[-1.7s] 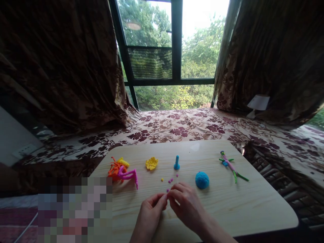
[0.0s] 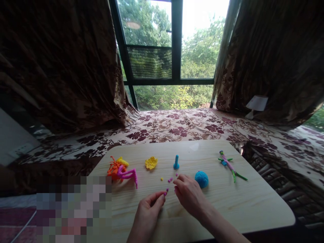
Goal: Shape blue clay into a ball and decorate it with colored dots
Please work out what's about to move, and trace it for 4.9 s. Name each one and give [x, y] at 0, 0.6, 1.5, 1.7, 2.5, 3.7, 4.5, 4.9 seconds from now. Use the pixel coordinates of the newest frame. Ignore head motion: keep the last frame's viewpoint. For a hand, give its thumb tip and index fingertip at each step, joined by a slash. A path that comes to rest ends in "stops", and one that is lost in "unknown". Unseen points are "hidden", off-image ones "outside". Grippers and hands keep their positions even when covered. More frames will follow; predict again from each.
small pink clay ball: hidden hidden [167, 181] [166, 182] hidden hidden [148, 202] [150, 186]
left hand: [165, 195]/[167, 192] [161, 195]/[165, 198] [156, 191]/[159, 187] [160, 190]/[162, 184] [151, 184]/[166, 177] [140, 185]/[161, 173] [132, 188]/[150, 176] [113, 211]/[127, 199]
right hand: [175, 188]/[173, 190] [165, 197]/[165, 202] [170, 178]/[168, 182] [169, 181]/[167, 184] [162, 203]/[156, 204] outside/[149, 224] [156, 213]/[145, 208] [151, 185]/[148, 188]

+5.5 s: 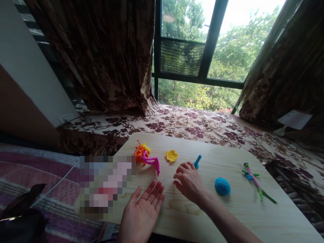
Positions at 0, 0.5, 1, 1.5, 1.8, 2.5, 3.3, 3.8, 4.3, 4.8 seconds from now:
left hand: [146, 189]/[155, 182] [164, 178]/[177, 172] [164, 175]/[178, 168] [165, 176]/[179, 170] [163, 174]/[176, 168] [147, 186]/[156, 179] [171, 180]/[181, 175] [168, 177]/[183, 170] [169, 176]/[184, 170] [168, 175]/[181, 168]
right hand: [176, 180]/[175, 182] [174, 217]/[168, 213] [177, 236]/[173, 206] [180, 225]/[175, 203] [185, 213]/[176, 198] [182, 175]/[176, 174] [182, 206]/[176, 205] [185, 242]/[181, 205] [186, 238]/[178, 205] [188, 222]/[183, 197]

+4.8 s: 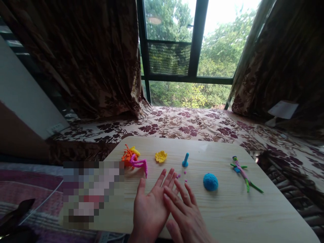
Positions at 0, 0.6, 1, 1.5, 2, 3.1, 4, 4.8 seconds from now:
small pink clay ball: hidden hidden hidden [179, 186] hidden hidden hidden [153, 189]
left hand: [148, 176]/[165, 168] [116, 186]/[131, 172] [120, 189]/[131, 180] [148, 187]/[158, 181] [157, 180]/[171, 172] [152, 175]/[168, 167] [146, 181]/[162, 173] [129, 195]/[140, 187]
right hand: [165, 222]/[162, 197] [159, 185]/[156, 186] [168, 179]/[162, 178] [180, 188]/[180, 193] [168, 227]/[164, 204] [170, 219]/[167, 194] [167, 189]/[163, 190] [174, 172]/[169, 172]

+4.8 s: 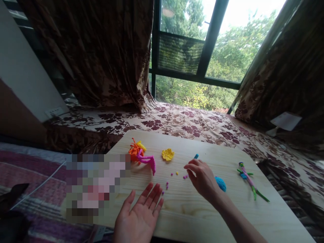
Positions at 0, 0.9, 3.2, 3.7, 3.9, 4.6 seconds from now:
left hand: [141, 192]/[152, 184] [165, 178]/[175, 171] [133, 180]/[140, 171] [159, 180]/[174, 172] [162, 179]/[175, 172] [164, 178]/[176, 170]
right hand: [187, 172]/[181, 171] [183, 218]/[174, 206] [172, 222]/[165, 220] [175, 223]/[166, 208] [180, 218]/[171, 205] [180, 226]/[173, 210]

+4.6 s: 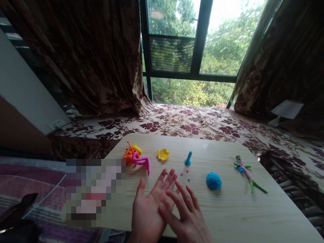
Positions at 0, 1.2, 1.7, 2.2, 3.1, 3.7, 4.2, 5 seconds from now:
left hand: [152, 177]/[166, 169] [143, 171]/[154, 162] [111, 176]/[101, 165] [118, 169]/[108, 159] [133, 171]/[138, 165] [153, 173]/[168, 166] [159, 176]/[171, 168] [158, 176]/[175, 165]
right hand: [166, 222]/[159, 207] [157, 185]/[154, 187] [161, 174]/[155, 175] [156, 175]/[153, 176] [188, 177]/[187, 182] [165, 215]/[158, 197] [171, 214]/[161, 193] [163, 213]/[155, 190]

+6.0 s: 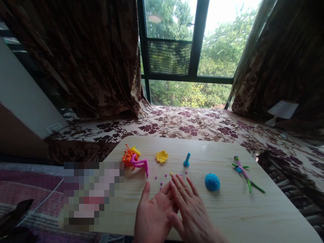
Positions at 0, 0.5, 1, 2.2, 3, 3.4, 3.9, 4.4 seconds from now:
left hand: [154, 182]/[176, 176] [150, 182]/[170, 177] [131, 197]/[148, 189] [158, 187]/[171, 182] [153, 186]/[174, 181] [154, 185]/[177, 180] [154, 184]/[174, 180] [157, 183]/[175, 177]
right hand: [167, 219]/[167, 186] [175, 198]/[166, 185] [162, 175]/[158, 177] [168, 209]/[162, 209] [175, 218]/[162, 199] [178, 217]/[165, 195] [177, 223]/[165, 200] [180, 220]/[167, 199]

